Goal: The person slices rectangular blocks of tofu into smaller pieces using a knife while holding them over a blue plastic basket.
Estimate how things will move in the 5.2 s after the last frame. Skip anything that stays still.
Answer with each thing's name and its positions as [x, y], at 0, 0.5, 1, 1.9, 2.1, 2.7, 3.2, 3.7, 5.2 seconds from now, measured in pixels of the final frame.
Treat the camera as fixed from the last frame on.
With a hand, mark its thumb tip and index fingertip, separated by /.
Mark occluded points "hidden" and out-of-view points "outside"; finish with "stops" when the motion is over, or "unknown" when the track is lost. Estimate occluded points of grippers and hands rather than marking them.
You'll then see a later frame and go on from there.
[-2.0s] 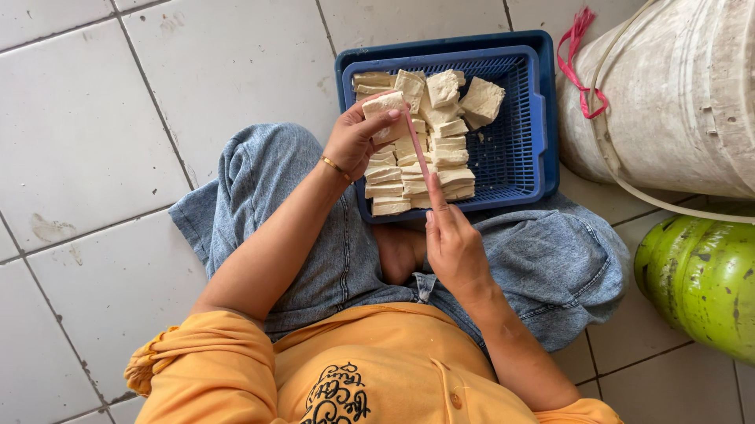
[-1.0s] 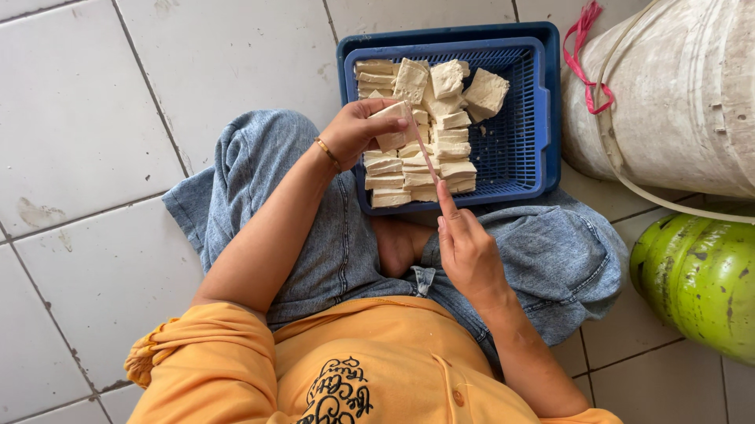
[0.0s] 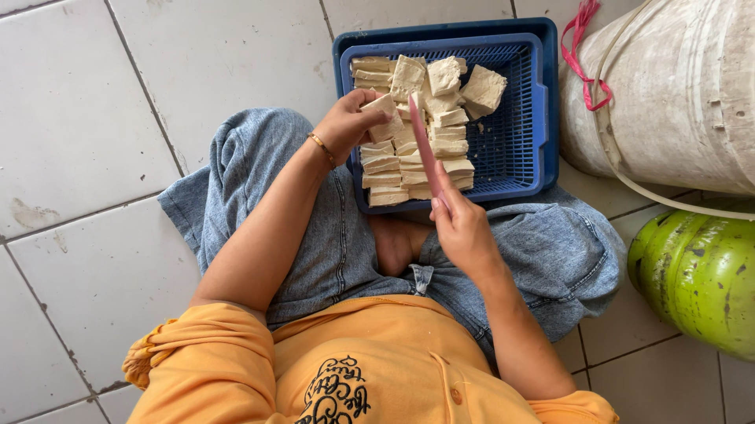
pink kitchen knife: [427, 159] [416, 160] [416, 156] [408, 157] [405, 155] [405, 154] [401, 154] [417, 149] [403, 144]
smooth tofu block: [382, 118] [384, 115] [385, 114] [382, 109] [383, 110] [383, 106] [384, 106] [379, 105] [365, 108]
left hand: [389, 112]/[388, 99] [393, 109]/[394, 95] [390, 109]/[389, 92] [386, 103]/[388, 88] [389, 105]/[391, 89] [384, 102]/[388, 82] [385, 101]/[390, 82] [378, 95]/[384, 79] [345, 62]/[367, 86]
right hand: [433, 201]/[439, 158] [423, 210]/[425, 165] [426, 201]/[430, 157] [415, 206]/[419, 160] [411, 202]/[412, 157] [411, 203]/[413, 157] [409, 201]/[409, 155] [420, 193]/[428, 149] [404, 199]/[414, 161]

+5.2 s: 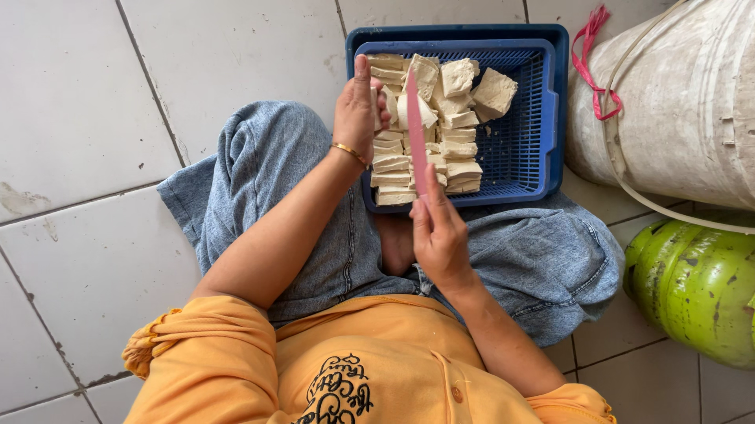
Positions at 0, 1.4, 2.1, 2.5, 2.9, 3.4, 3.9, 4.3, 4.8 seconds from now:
pink kitchen knife: [419, 147] [419, 154] [557, 156] [536, 155] [526, 153] [526, 153] [523, 153] [495, 150] [445, 145]
smooth tofu block: [376, 108] [403, 100] [391, 107] [387, 98] hidden hidden hidden hidden hidden
left hand: [360, 61]/[378, 87] [402, 97]/[413, 70] [387, 147]/[405, 129] [407, 132]/[422, 118] [427, 110]/[435, 101] [405, 119]/[419, 113] [402, 134]/[406, 125] [439, 114]/[443, 106] [413, 104]/[426, 87]
right hand: [416, 202]/[431, 164] [425, 203]/[431, 158] [524, 197]/[570, 168] [507, 195]/[543, 167] [501, 194]/[537, 167] [503, 194]/[536, 165] [501, 195]/[531, 167] [478, 199]/[509, 167] [443, 200]/[458, 157]

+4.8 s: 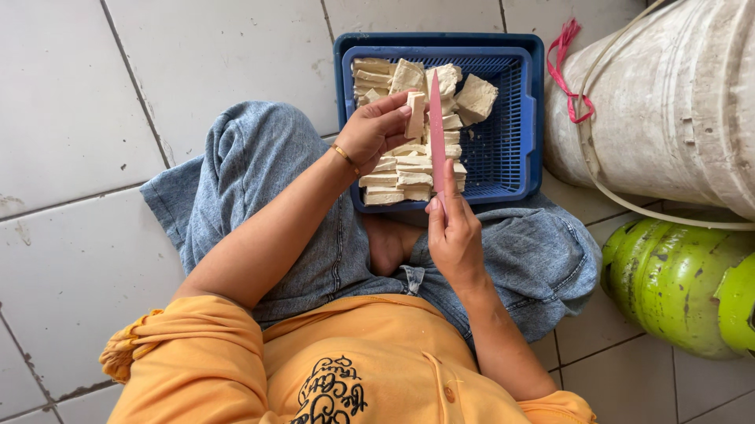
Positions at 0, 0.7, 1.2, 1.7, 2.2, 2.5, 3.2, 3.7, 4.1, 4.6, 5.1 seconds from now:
pink kitchen knife: [438, 147] [432, 150] [425, 153] [422, 154] [463, 148] [500, 151] [492, 155] [471, 155] [435, 157] [432, 158] [499, 146]
narrow tofu piece: [414, 114] [415, 105] [410, 101] [413, 100] [400, 97] [381, 108] hidden hidden hidden hidden hidden
narrow tofu piece: hidden hidden hidden hidden [412, 128] [412, 128] [412, 128] [412, 128] [415, 107] [415, 107] [392, 101]
left hand: [406, 109]/[418, 94] [405, 126]/[414, 85] [409, 104]/[410, 82] [411, 108]/[415, 83] [400, 98]/[414, 89] [385, 148]/[405, 124] [382, 114]/[386, 109] [405, 111]/[402, 100] [415, 104]/[418, 93] [415, 103]/[422, 90] [400, 107]/[409, 88]
right hand: [436, 201]/[451, 159] [427, 205]/[443, 164] [423, 209]/[434, 168] [421, 207]/[432, 164] [450, 202]/[477, 164] [483, 196]/[511, 163] [478, 195]/[503, 164] [460, 203]/[486, 171] [433, 210]/[447, 169] [431, 209]/[441, 166] [486, 191]/[513, 155]

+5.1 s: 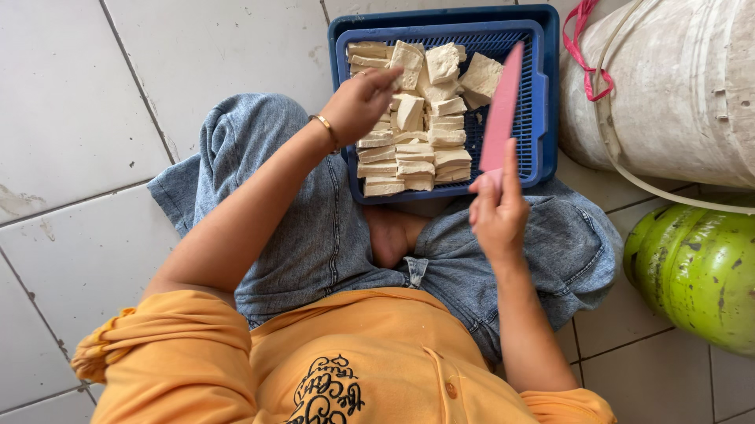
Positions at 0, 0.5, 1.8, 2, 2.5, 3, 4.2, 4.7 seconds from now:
pink kitchen knife: [497, 130] [514, 132] [514, 125] [481, 104] [467, 96] [434, 141] [418, 154] [435, 147]
thick tofu slice: [409, 113] hidden [431, 101] [438, 121] [433, 128] [412, 110] [407, 109] [386, 103]
left hand: [393, 90]/[403, 70] [419, 119]/[446, 102] [433, 108]/[436, 86] [430, 117]/[444, 111] [419, 125]/[439, 112] [408, 105]/[422, 92] [403, 101]/[419, 88] [395, 91]/[406, 73]
right hand: [484, 178]/[512, 139] [497, 175]/[527, 140] [493, 171]/[511, 144] [452, 161]/[467, 131] [445, 156]/[457, 122] [434, 197]/[446, 154] [426, 210]/[429, 168] [436, 203]/[448, 165]

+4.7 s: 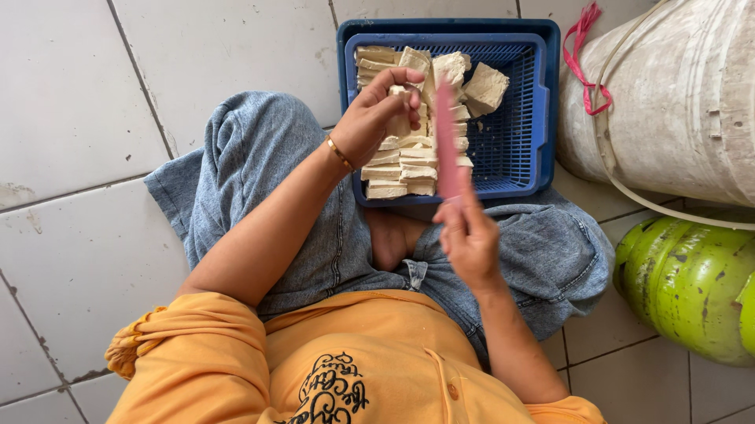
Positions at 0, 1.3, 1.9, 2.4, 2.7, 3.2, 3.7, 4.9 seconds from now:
pink kitchen knife: [447, 153] [528, 132] [523, 131] [442, 137] [438, 133] [433, 131] [430, 130] [531, 126]
thick tofu slice: [400, 108] [402, 87] hidden hidden hidden hidden hidden hidden
rough rectangular tofu slab: [414, 64] [414, 64] [410, 67] [424, 79] [425, 77] [427, 72] [429, 71] [412, 64]
left hand: [409, 97]/[420, 79] [404, 101]/[404, 97] [415, 109]/[416, 107] [423, 75]/[427, 71] [415, 86]/[431, 57] [419, 79]/[428, 51] [425, 78]/[432, 50] [416, 90]/[422, 84]
right hand: [446, 208]/[461, 171] [514, 171]/[537, 141] [508, 170]/[532, 140] [438, 190]/[453, 149] [437, 187]/[449, 144] [433, 187]/[444, 142] [429, 186]/[440, 142] [518, 162]/[545, 129]

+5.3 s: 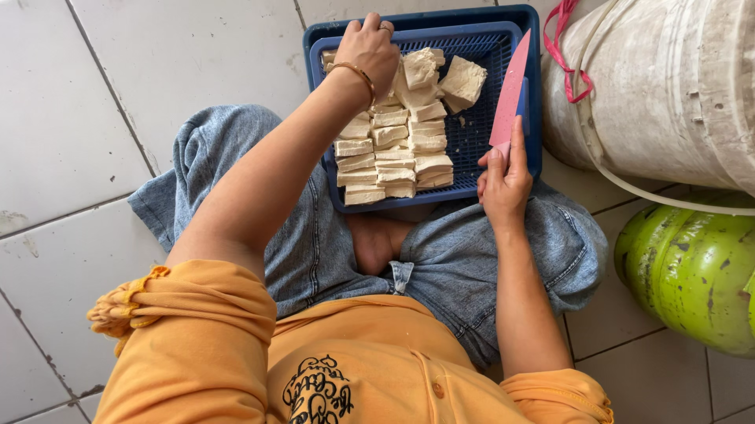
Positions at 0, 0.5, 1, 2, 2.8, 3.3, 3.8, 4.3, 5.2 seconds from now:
pink kitchen knife: [506, 110] [497, 112] [398, 136] [396, 142] [377, 136] [392, 134] [412, 131] [413, 137] [386, 132]
ridged tofu block: hidden [392, 82] [369, 85] [360, 84] [363, 84] [356, 81] [364, 72] [388, 81] [379, 84]
left hand: [379, 67]/[380, 62] [390, 94]/[393, 71] [376, 82]/[383, 67] [366, 75]/[367, 64] [369, 74]/[372, 63] [362, 73]/[363, 61] [366, 73]/[368, 63] [393, 76]/[392, 75] [378, 78]/[384, 65]
right hand: [494, 151]/[518, 117] [486, 156]/[508, 120] [402, 188]/[404, 144] [403, 185]/[408, 143] [386, 183]/[385, 137] [400, 178]/[405, 137] [416, 177]/[423, 141] [418, 188]/[424, 148] [395, 185]/[395, 139]

